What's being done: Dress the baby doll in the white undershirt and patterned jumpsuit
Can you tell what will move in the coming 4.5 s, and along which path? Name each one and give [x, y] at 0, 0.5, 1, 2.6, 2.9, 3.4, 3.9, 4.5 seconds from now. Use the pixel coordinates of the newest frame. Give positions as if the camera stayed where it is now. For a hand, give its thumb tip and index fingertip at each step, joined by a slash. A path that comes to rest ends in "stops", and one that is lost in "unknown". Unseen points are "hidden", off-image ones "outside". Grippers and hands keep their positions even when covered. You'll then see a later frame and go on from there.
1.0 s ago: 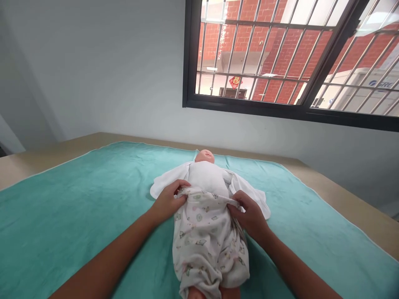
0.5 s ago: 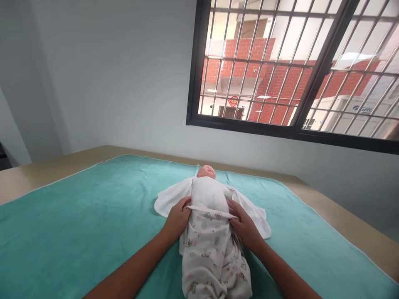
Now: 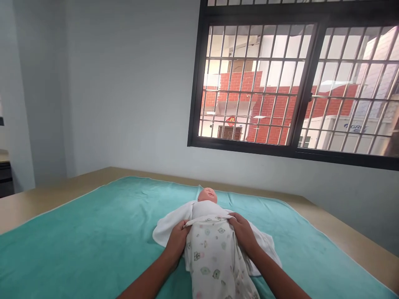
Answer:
patterned baby pants: [214, 256] [213, 257] [216, 262] [214, 276] [214, 279] [214, 273] [211, 260] [214, 269]
left hand: [194, 224]/[197, 225] [191, 243]/[194, 234] [197, 253]/[195, 240] [193, 227]/[195, 228] [200, 232]/[199, 230] [196, 224]/[191, 226] [191, 217]/[191, 217] [210, 236]/[202, 236]
right hand: [230, 219]/[225, 219] [229, 227]/[224, 226] [235, 246]/[228, 233] [234, 231]/[234, 240] [231, 238]/[234, 238] [223, 217]/[226, 221] [218, 209]/[221, 215] [217, 212]/[219, 216]

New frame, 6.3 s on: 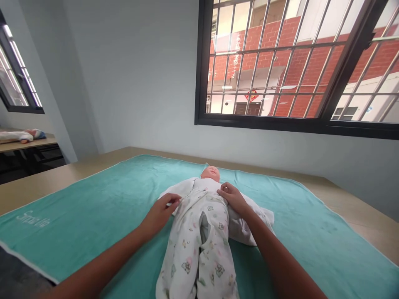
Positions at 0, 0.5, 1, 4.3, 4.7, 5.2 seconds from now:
patterned baby pants: [201, 233] [202, 221] [205, 221] [203, 219] [204, 220] [201, 218]
left hand: [180, 202]/[184, 203] [203, 190]/[200, 188] [197, 185]/[195, 187] unknown
right hand: [219, 191]/[222, 193] [219, 192]/[223, 195] [221, 191]/[225, 196] [218, 200]/[214, 199] [227, 193]/[224, 197] [214, 186]/[215, 188]

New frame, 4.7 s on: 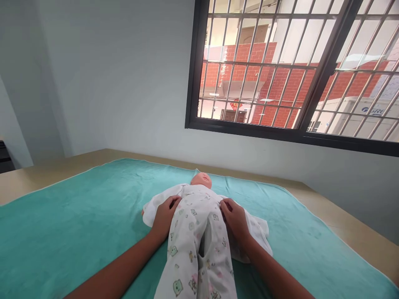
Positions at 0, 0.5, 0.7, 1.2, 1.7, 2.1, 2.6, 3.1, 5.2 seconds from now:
white patterned baby shirt: [252, 226] [252, 226] [252, 226] [252, 226] [252, 226] [252, 226] [252, 226] [252, 226] [235, 224]
left hand: [180, 198]/[183, 199] [190, 189]/[190, 193] [190, 187]/[189, 193] [188, 183]/[187, 191] [182, 183]/[182, 190] [181, 188]/[184, 185] [175, 206]/[180, 204] [174, 207]/[179, 190] unknown
right hand: [223, 203]/[219, 207] [210, 196]/[210, 198] [212, 197]/[211, 199] [212, 188]/[211, 193] [212, 191]/[211, 196] [213, 190]/[213, 195] [220, 205]/[215, 201] [217, 215]/[214, 199] [215, 263]/[208, 238]

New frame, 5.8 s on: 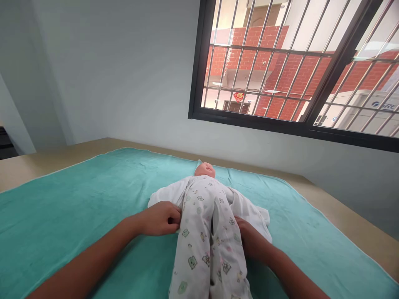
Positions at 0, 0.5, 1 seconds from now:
left hand: [176, 227]/[169, 231] [174, 229]/[168, 239] [166, 190]/[161, 193]
right hand: [230, 242]/[217, 239] [257, 243]/[242, 253] [251, 214]/[260, 225]

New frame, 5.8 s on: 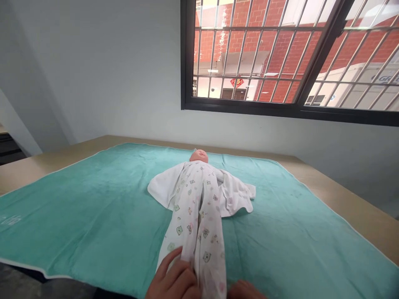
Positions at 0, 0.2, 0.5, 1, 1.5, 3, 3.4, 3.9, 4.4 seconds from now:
white patterned baby shirt: [228, 189] [228, 189] [227, 188] [223, 187] [186, 173] [205, 180] [201, 179] [201, 176] [199, 179]

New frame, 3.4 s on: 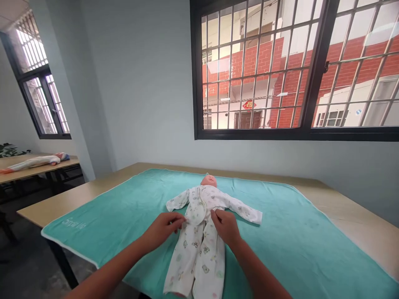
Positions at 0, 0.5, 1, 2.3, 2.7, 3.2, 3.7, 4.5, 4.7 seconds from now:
left hand: [185, 220]/[188, 225] [206, 185]/[205, 187] [208, 182]/[209, 186] [207, 178]/[208, 180] [208, 180]/[209, 182] [208, 179]/[208, 181] [208, 182]/[208, 181] stops
right hand: [212, 212]/[217, 226] [209, 217]/[213, 227] [212, 212]/[214, 222] [210, 179]/[210, 183] [210, 180]/[209, 183] [207, 182]/[207, 184] [204, 187]/[205, 184] [208, 184]/[208, 185] [208, 186]/[208, 184]

